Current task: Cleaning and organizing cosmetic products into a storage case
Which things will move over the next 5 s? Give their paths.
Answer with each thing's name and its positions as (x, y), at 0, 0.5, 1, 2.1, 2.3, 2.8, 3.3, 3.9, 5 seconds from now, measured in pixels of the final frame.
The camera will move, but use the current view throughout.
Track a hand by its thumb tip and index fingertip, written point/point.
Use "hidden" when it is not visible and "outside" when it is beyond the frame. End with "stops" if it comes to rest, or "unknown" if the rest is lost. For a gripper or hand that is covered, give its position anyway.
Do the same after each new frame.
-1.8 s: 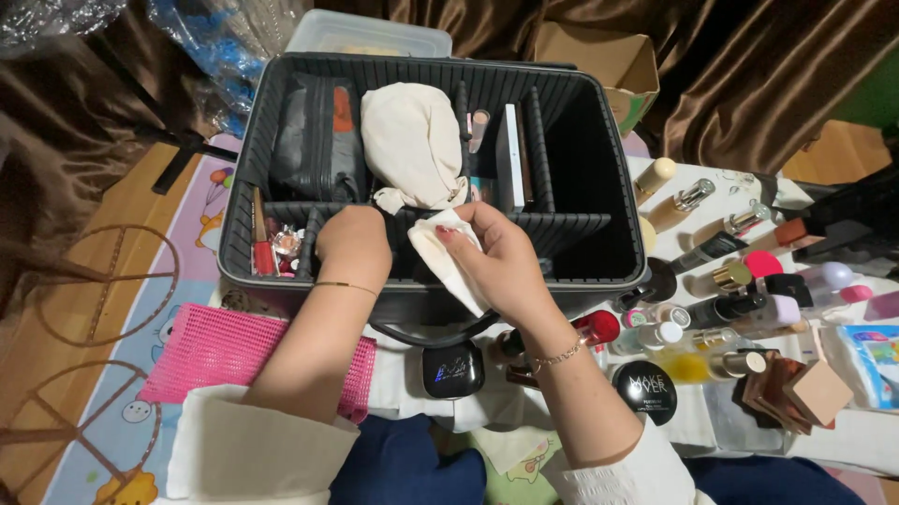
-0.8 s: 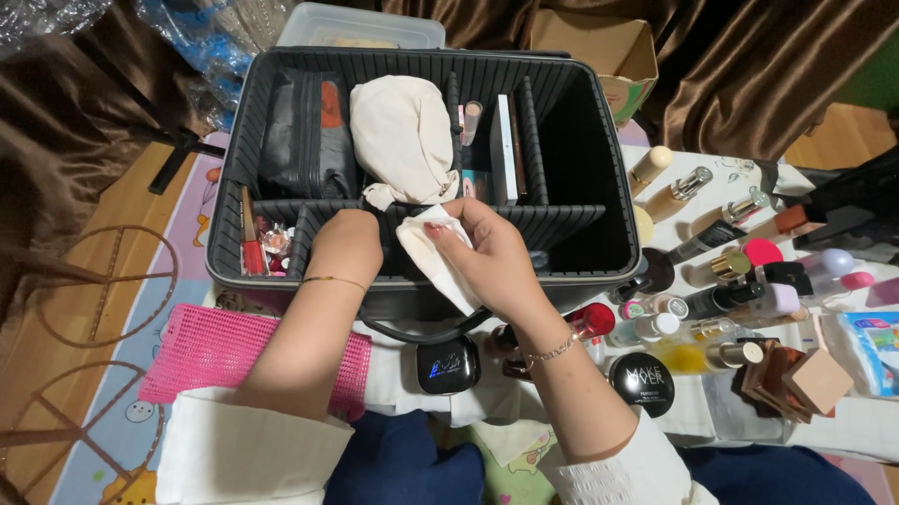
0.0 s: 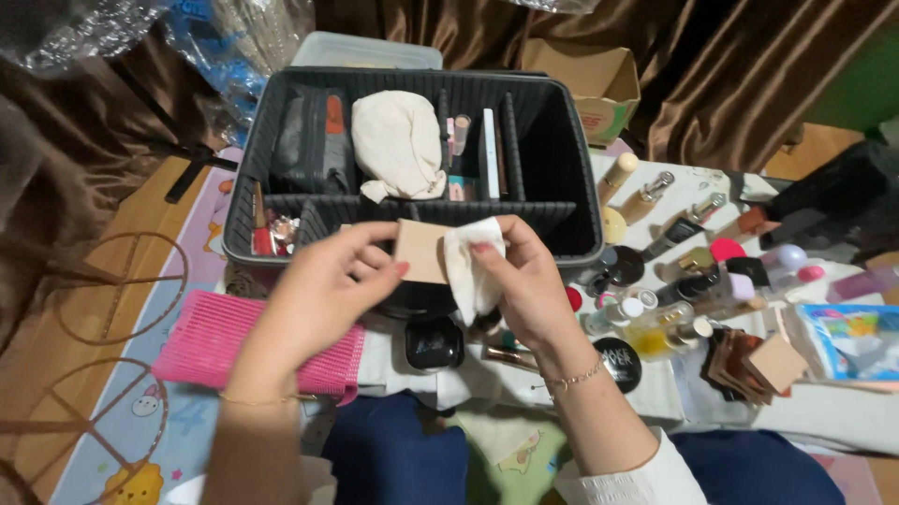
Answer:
white cleaning wipe: (471, 267) (532, 348) (526, 330) (491, 346) (508, 376) (506, 333) (495, 365) (480, 342) (522, 314)
beige rectangular blush compact: (424, 251) (515, 309) hidden (516, 322) (493, 328) (487, 329) (481, 329) (497, 318) (491, 337)
left hand: (394, 276)/(397, 236) (467, 295)/(534, 267) (483, 299)/(528, 308) (459, 294)/(514, 296) (454, 291)/(502, 298) (471, 306)/(503, 303) (446, 295)/(482, 274) (455, 301)/(485, 280) (454, 293)/(497, 273)
right hand: (475, 244)/(479, 235) (512, 334)/(531, 298) (512, 305)/(516, 297) (472, 338)/(492, 307) (492, 366)/(492, 301) (491, 321)/(499, 310) (484, 359)/(480, 309) (463, 333)/(478, 314) (536, 298)/(509, 308)

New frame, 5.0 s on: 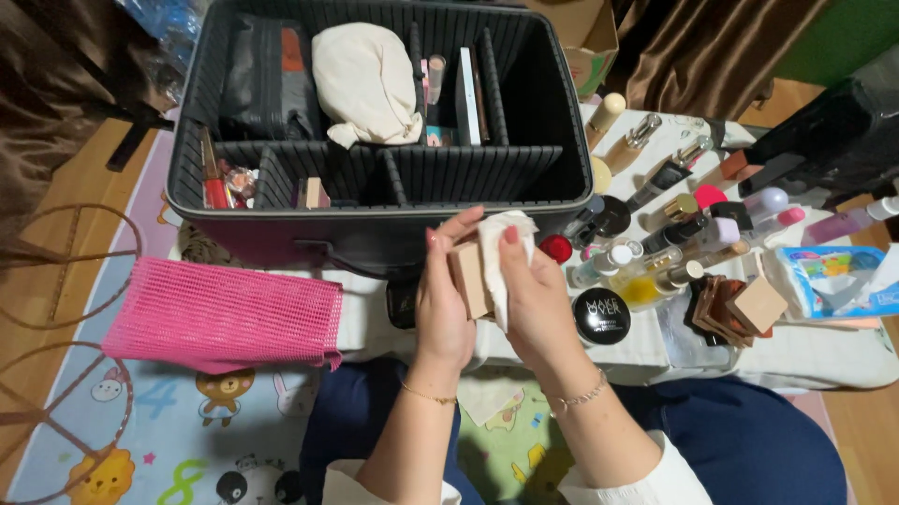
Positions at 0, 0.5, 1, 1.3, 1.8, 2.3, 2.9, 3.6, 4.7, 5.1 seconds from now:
white cleaning wipe: (501, 255) (556, 244) (543, 257) (538, 244) (565, 252) (573, 280) (578, 269) (608, 250) (567, 248) (619, 221)
beige rectangular blush compact: (471, 279) (480, 249) (497, 260) (509, 265) (520, 263) (530, 244) (546, 252) (565, 258) (584, 234) (565, 248)
left hand: (430, 234)/(475, 211) (457, 235)/(466, 213) (551, 297)/(506, 214) (546, 299)/(511, 228) (538, 297)/(518, 233) (506, 249)/(501, 209) (530, 229)/(543, 209) (551, 224)/(549, 206) (500, 226)/(554, 211) (531, 228)/(567, 211)
right hand: (517, 238)/(488, 250) (572, 213)/(551, 214) (539, 250)/(542, 231) (533, 227)/(528, 213) (547, 239)/(536, 214) (563, 271)/(573, 254) (570, 245)/(567, 216) (611, 221)/(598, 219) (545, 240)/(596, 203) (597, 217)/(589, 216)

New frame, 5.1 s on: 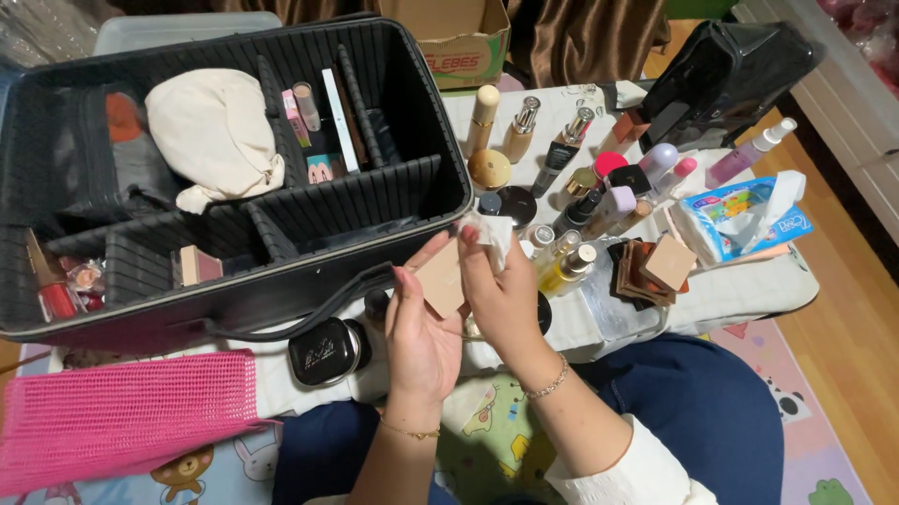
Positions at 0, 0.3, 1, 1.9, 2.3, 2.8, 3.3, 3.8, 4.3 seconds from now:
white cleaning wipe: (490, 237) (532, 238) (465, 262) (472, 268) (405, 299) (395, 296) (420, 267) (422, 268) (436, 279)
beige rectangular blush compact: (442, 278) (435, 277) (433, 294) (421, 274) (427, 268) (422, 271) (400, 292) stops
left hand: (397, 268)/(440, 236) (370, 268)/(423, 237) (386, 260)/(413, 262) (354, 256)/(408, 249) (371, 262)/(421, 234) (371, 286)/(406, 257) (346, 272)/(399, 240) (345, 266)/(399, 239) (350, 265)/(405, 244)
right hand: (466, 239)/(460, 239) (511, 227)/(497, 218) (442, 255)/(433, 242) (484, 236)/(483, 238) (390, 299)/(409, 271) (385, 310)/(406, 242) (414, 276)/(404, 236) (417, 263)/(398, 234) (427, 280)/(407, 240)

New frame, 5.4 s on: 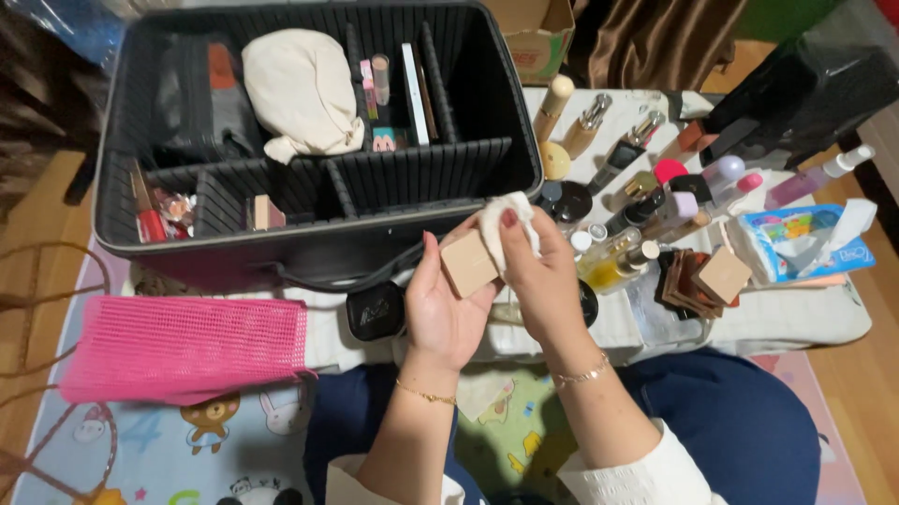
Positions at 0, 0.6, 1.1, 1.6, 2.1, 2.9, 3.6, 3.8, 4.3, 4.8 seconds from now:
white cleaning wipe: (504, 227) (484, 233) (483, 238) (504, 249) (510, 219) (525, 244) (465, 278) (467, 252) (480, 271) (459, 267)
beige rectangular blush compact: (471, 261) (465, 273) (467, 276) (444, 258) (455, 259) (477, 233) (463, 241) (491, 235) (459, 245) (465, 242)
left hand: (423, 232)/(479, 209) (412, 270)/(482, 235) (411, 271)/(482, 246) (384, 231)/(455, 209) (408, 233)/(454, 211) (503, 250)/(472, 198) (408, 229)/(485, 216) (433, 239)/(489, 229) (413, 233)/(470, 218) (420, 233)/(471, 229)
right hand: (508, 215)/(498, 215) (472, 230)/(491, 209) (481, 228)/(484, 218) (503, 239)/(514, 235) (511, 218)/(517, 211) (521, 239)/(512, 245) (454, 278)/(474, 259) (452, 246)/(498, 211) (458, 279)/(466, 202) (438, 274)/(465, 215)

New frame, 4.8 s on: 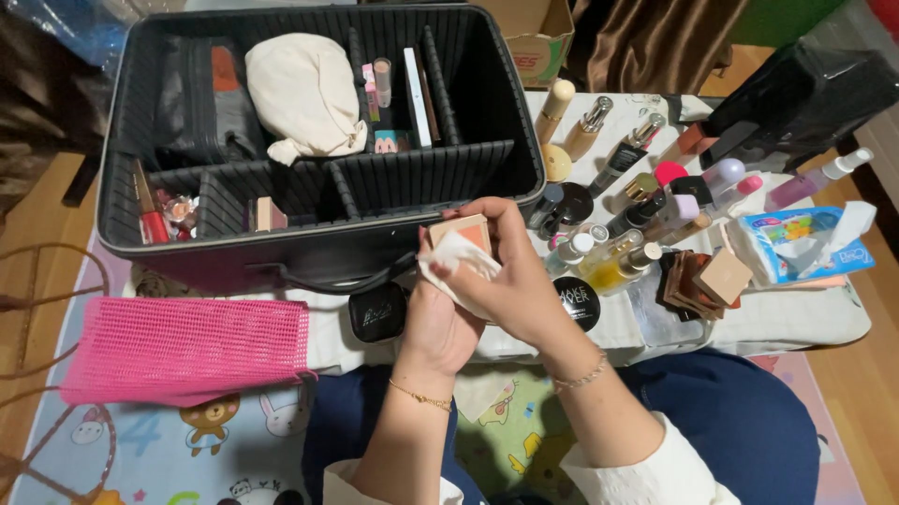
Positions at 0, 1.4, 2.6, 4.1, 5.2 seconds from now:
white cleaning wipe: (457, 265) (489, 249) (741, 284) (756, 255) (798, 271)
beige rectangular blush compact: (462, 240) (464, 267) hidden (715, 278) (714, 250)
left hand: (417, 232)/(468, 227) (436, 240)/(492, 222) (752, 313)/(747, 243) (744, 303)/(704, 234) (747, 278)/(720, 225)
right hand: (435, 272)/(462, 213) (478, 225)/(485, 224) (714, 298)/(754, 239) (754, 244)/(739, 247) (800, 270)/(791, 261)

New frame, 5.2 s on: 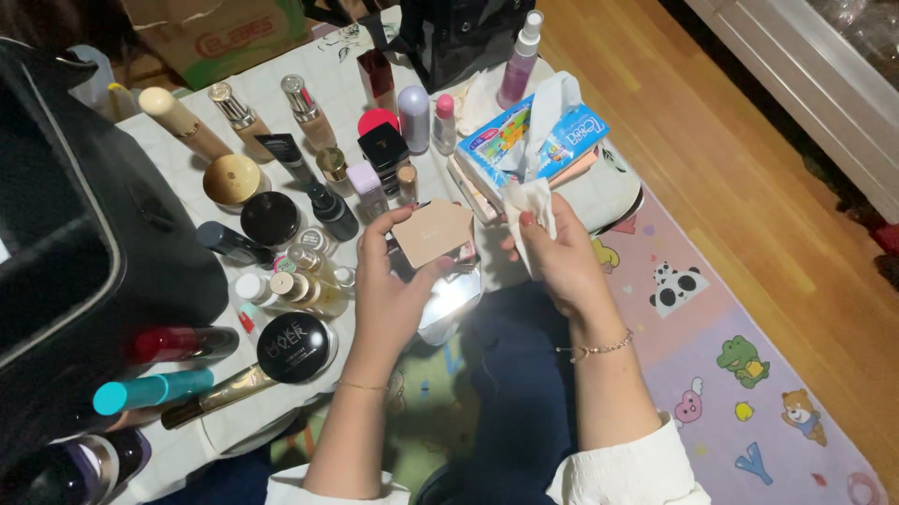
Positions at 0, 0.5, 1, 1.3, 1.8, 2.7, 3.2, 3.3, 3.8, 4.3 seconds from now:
white cleaning wipe: (528, 213) (509, 207) (498, 208) (496, 206) (512, 202) (350, 320) (66, 459) (7, 482) outside outside
beige rectangular blush compact: (430, 231) (439, 224) (439, 226) (445, 226) (451, 242) stops
left hand: (458, 259)/(408, 210) (475, 242)/(419, 218) (480, 253)/(418, 217) (473, 250)/(419, 218) (482, 264)/(411, 223) (326, 344)/(313, 328) outside outside outside outside
right hand: (526, 213)/(521, 204) (515, 212)/(510, 202) (496, 214)/(493, 199) (497, 218)/(494, 191) (513, 211)/(512, 198) (340, 296)/(351, 286) (12, 430)/(34, 416) outside outside outside

